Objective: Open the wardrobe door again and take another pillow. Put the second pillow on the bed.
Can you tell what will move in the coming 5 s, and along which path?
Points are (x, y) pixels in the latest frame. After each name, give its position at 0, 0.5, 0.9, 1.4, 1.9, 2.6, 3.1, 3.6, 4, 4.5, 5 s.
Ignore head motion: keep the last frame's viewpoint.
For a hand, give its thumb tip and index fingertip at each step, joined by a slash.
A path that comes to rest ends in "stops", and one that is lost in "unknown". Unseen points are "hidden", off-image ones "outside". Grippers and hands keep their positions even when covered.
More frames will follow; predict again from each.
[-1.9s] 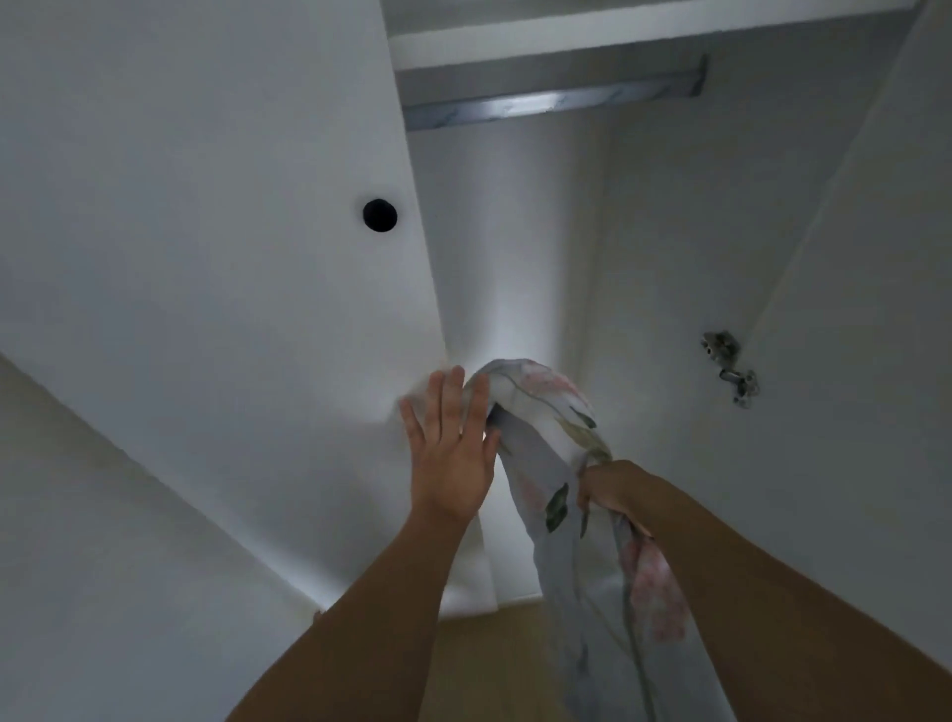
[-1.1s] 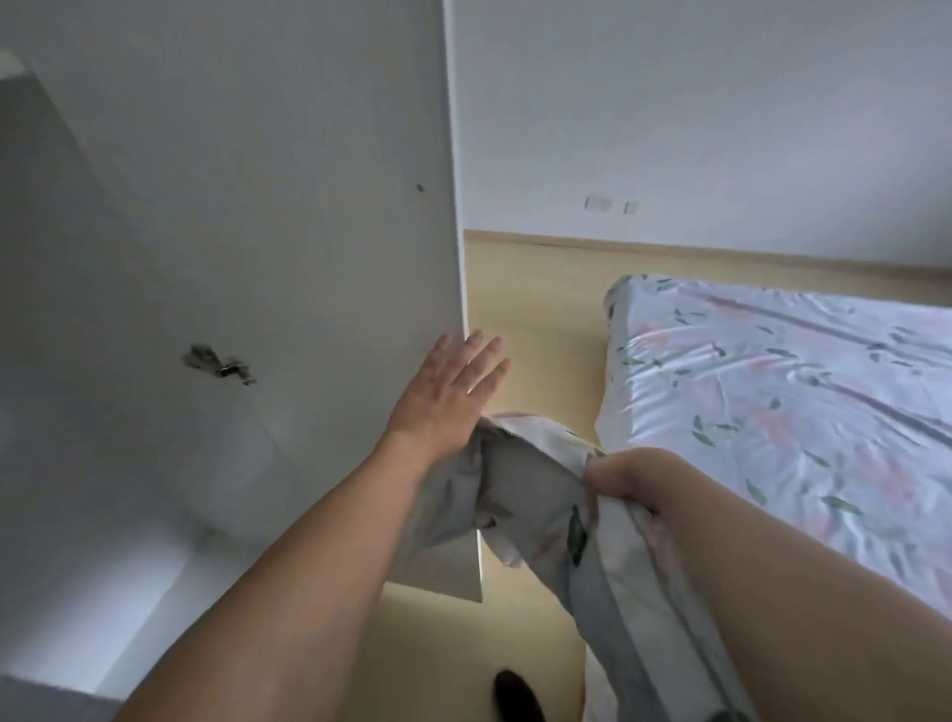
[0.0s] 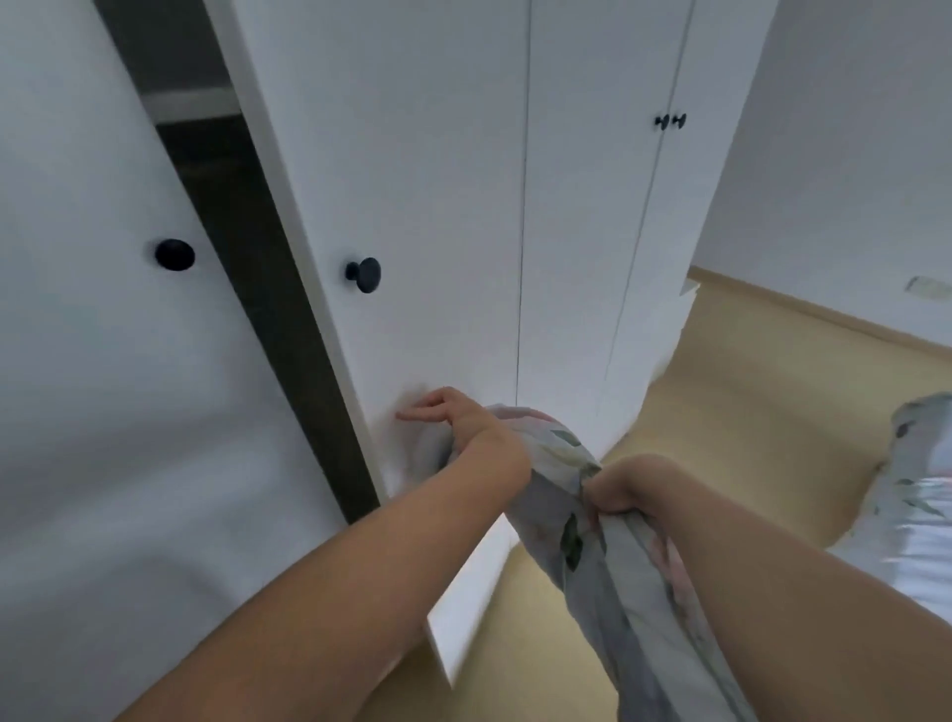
floral pillow: (610, 573) (526, 536) (507, 535) (607, 505) (895, 507) outside outside outside outside outside outside
white wardrobe door with black knob: (424, 298) (381, 289) (377, 289) (355, 276) (355, 276) hidden hidden hidden hidden hidden hidden
left hand: (429, 453)/(440, 411) (361, 440)/(373, 409) (404, 425)/(405, 412) (534, 456)/(531, 451) (892, 425)/(892, 434) outside outside outside outside outside outside
right hand: (583, 516)/(593, 532) (519, 523)/(530, 510) (510, 504)/(511, 496) (602, 468)/(590, 467) outside outside outside outside outside outside outside

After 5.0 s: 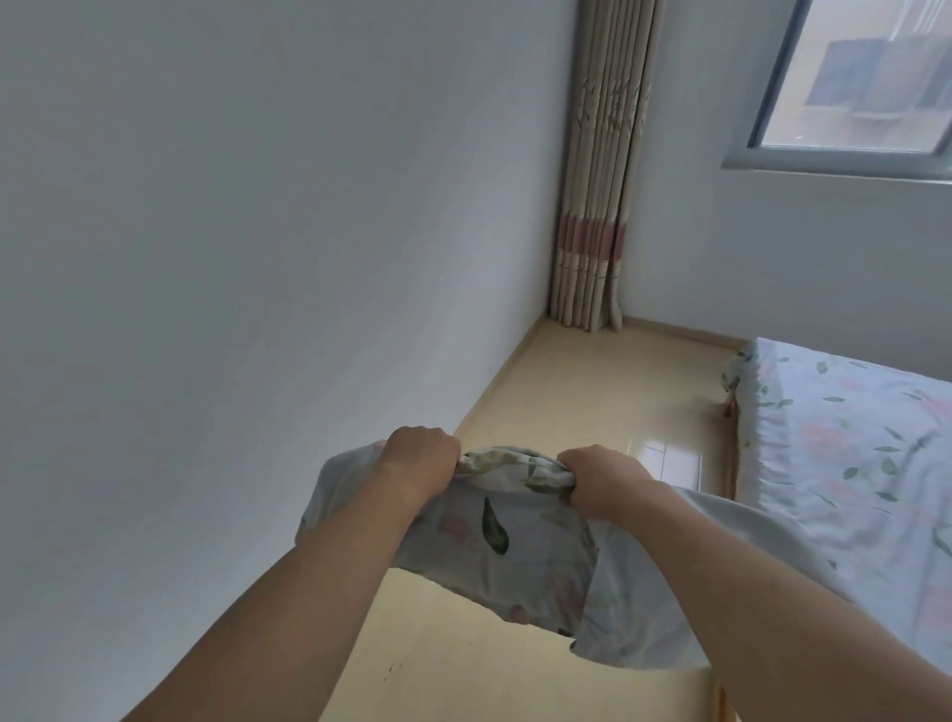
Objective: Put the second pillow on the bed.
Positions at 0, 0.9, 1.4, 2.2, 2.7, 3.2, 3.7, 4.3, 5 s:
floral pillow: (550, 551) (587, 330) (605, 274) (661, 227) (687, 207) (737, 198) (796, 199) (915, 210) outside
left hand: (437, 452)/(442, 459) (535, 277)/(537, 286) (570, 232)/(571, 239) (630, 195)/(632, 201) (663, 180)/(664, 186) (715, 176)/(716, 180) (794, 179)/(795, 183) (929, 188)/(931, 194) outside
right hand: (574, 489)/(571, 486) (607, 302)/(604, 302) (625, 254)/(622, 254) (677, 211)/(674, 211) (703, 194)/(702, 195) (756, 188)/(754, 187) (822, 191)/(820, 191) (948, 204)/(948, 204) outside

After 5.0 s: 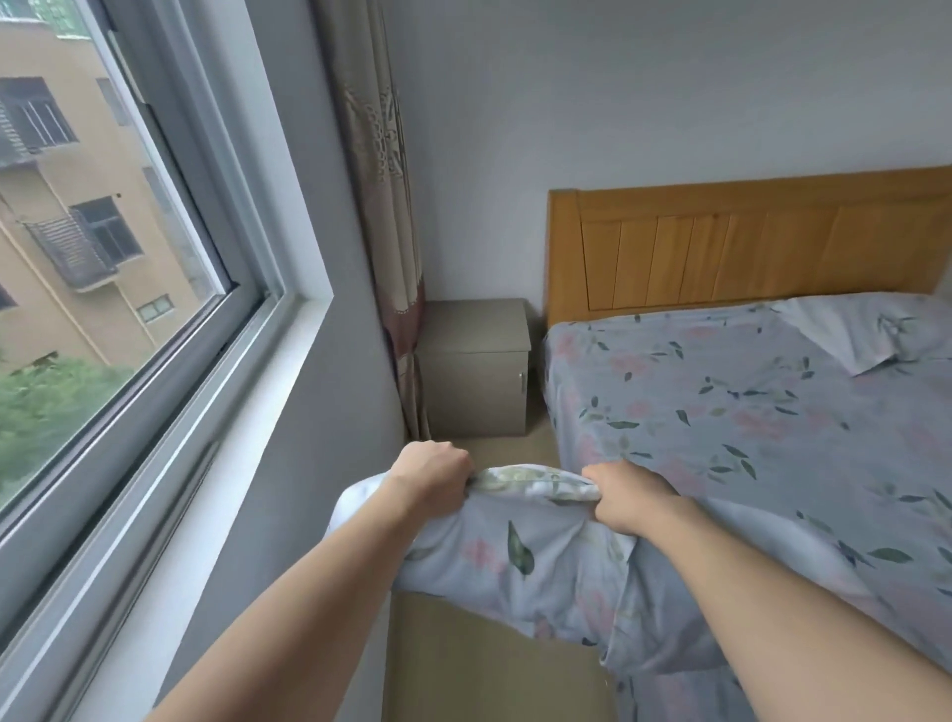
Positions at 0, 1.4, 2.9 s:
floral pillow: (580, 566) (602, 294) (664, 343)
left hand: (453, 483)/(454, 484) (565, 250)/(566, 250) (688, 295)/(683, 298)
right hand: (608, 501)/(596, 499) (640, 276)/(639, 278) (749, 341)/(745, 348)

